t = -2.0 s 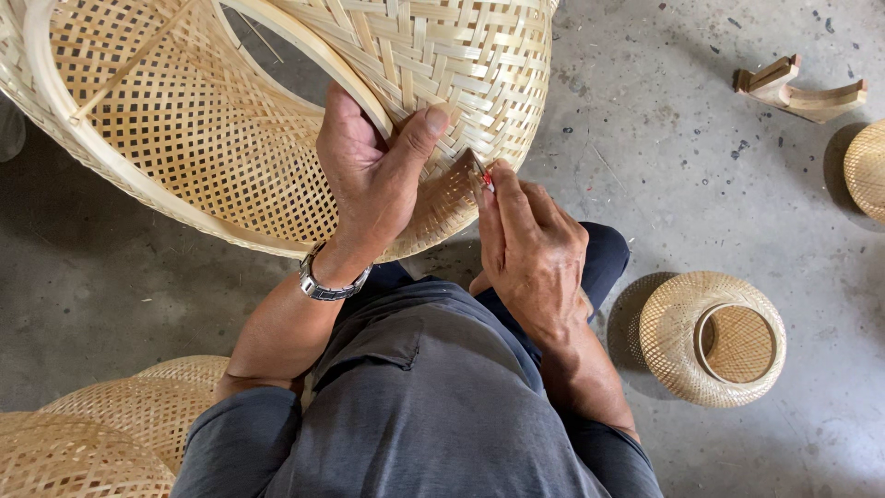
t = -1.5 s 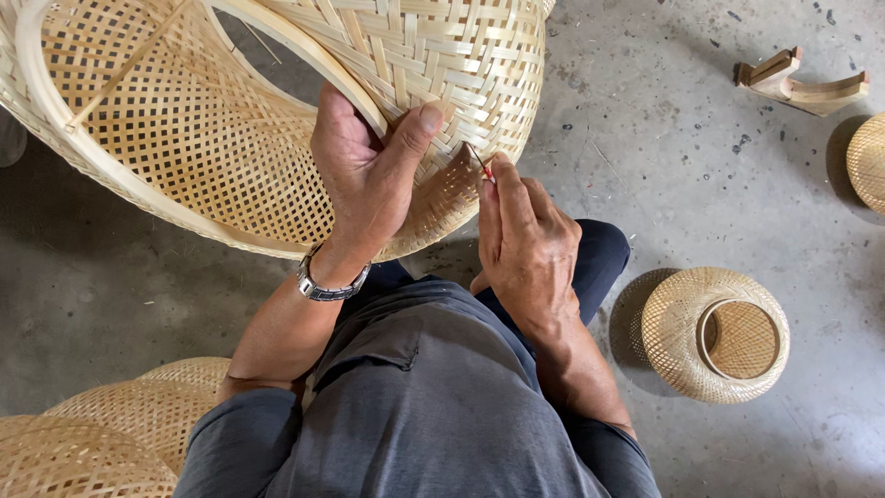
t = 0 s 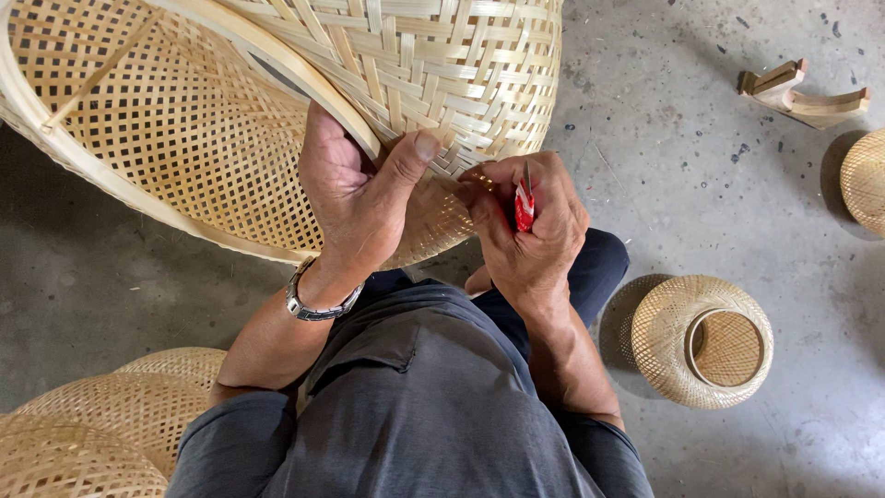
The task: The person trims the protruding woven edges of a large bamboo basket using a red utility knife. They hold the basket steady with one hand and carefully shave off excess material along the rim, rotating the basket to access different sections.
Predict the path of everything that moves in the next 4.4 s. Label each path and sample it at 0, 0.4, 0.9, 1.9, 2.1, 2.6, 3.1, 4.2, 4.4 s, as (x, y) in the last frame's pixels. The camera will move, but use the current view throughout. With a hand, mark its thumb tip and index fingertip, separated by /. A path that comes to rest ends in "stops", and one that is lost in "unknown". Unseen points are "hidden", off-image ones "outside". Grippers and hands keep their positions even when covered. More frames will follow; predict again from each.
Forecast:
large woven bamboo basket: (277, 125) (280, 122) (267, 130) (265, 134) (263, 135) (255, 133) stops
red utility knife: (524, 205) (523, 206) (533, 206) (489, 197) (488, 197) (486, 188) stops
left hand: (424, 148)/(384, 100) (431, 153)/(382, 92) (441, 144)/(387, 76) (437, 152)/(386, 96) (438, 152)/(387, 100) (425, 144)/(381, 99) (420, 132)/(389, 105) (418, 138)/(397, 115) (413, 132)/(393, 116)
right hand: (485, 195)/(494, 172) (477, 186)/(494, 178) (512, 184)/(507, 154) (490, 212)/(496, 186) (489, 212)/(493, 189) (486, 201)/(499, 172) (483, 199)/(491, 176) (482, 203)/(498, 176) (478, 205)/(493, 175)

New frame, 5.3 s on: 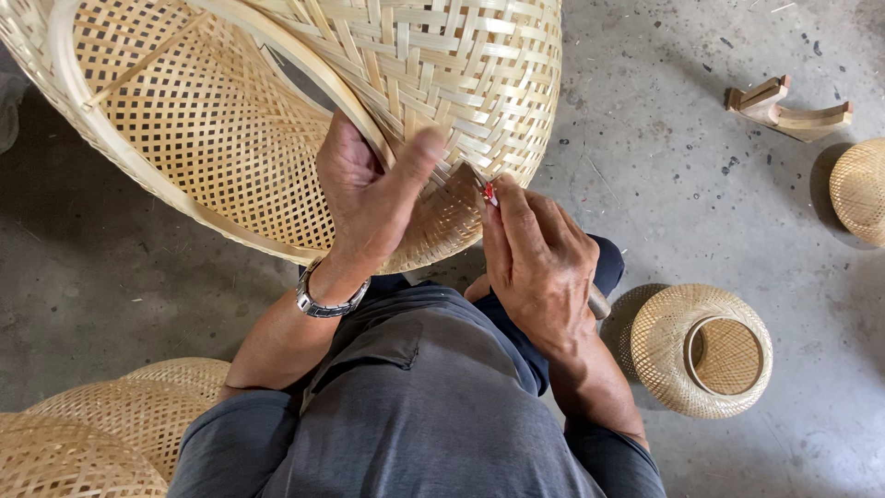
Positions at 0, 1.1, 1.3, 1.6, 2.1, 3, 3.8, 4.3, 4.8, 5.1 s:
red utility knife: (489, 192) (499, 181) (495, 181) (492, 177) (494, 174) (496, 195) (516, 208) (498, 205) (581, 198) (549, 181)
left hand: (426, 134)/(412, 123) (443, 143)/(419, 128) (441, 140)/(416, 123) (443, 131)/(421, 117) (448, 134)/(422, 114) (442, 135)/(412, 110) (449, 151)/(419, 121) (446, 142)/(415, 118) (419, 145)/(404, 118) (397, 119)/(378, 94)
right hand: (484, 202)/(501, 177) (496, 197)/(509, 178) (491, 193)/(505, 173) (488, 189)/(505, 165) (491, 185)/(508, 162) (489, 210)/(507, 186) (492, 189)/(491, 169) (480, 193)/(485, 162) (539, 159)/(559, 144) (495, 176)/(545, 114)

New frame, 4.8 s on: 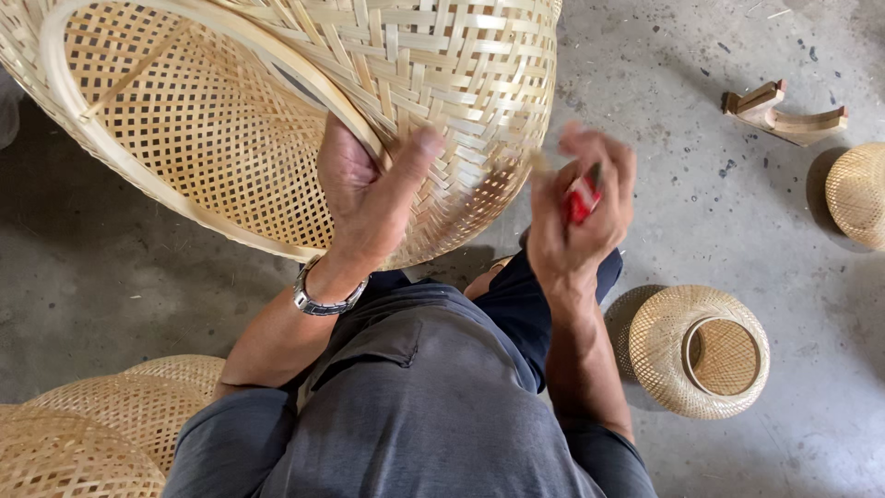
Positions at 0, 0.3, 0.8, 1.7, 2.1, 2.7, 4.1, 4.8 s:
large woven bamboo basket: (281, 125) (277, 113) (292, 110) (296, 115) (295, 114) (292, 113) (282, 115) (277, 119)
red utility knife: (582, 198) (550, 181) (547, 186) (492, 200) (483, 189) (487, 189) (537, 186) (503, 195)
left hand: (421, 145)/(407, 118) (401, 119)/(381, 95) (430, 93)/(381, 24) (450, 139)/(405, 64) (449, 145)/(410, 79) (442, 147)/(403, 73) (426, 110)/(376, 39) (435, 128)/(366, 46)
right hand: (540, 159)/(560, 145) (497, 177)/(546, 116) (507, 159)/(534, 122) (488, 169)/(495, 146) (479, 182)/(495, 152) (473, 182)/(493, 157) (502, 152)/(511, 141) (477, 174)/(494, 143)

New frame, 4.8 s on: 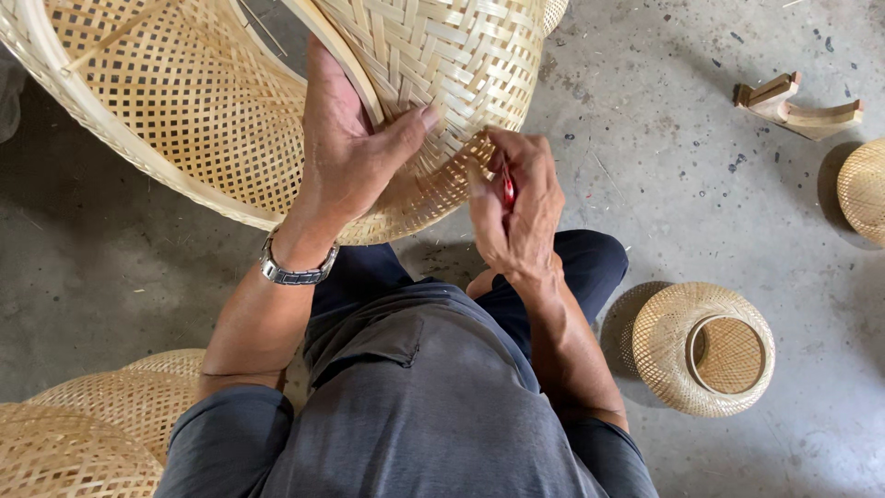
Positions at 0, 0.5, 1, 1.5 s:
red utility knife: (506, 185) (500, 176) (477, 161) (475, 156)
right hand: (480, 163)/(498, 132) (492, 174)/(500, 144) (477, 172)/(482, 150) (475, 169)/(481, 150)

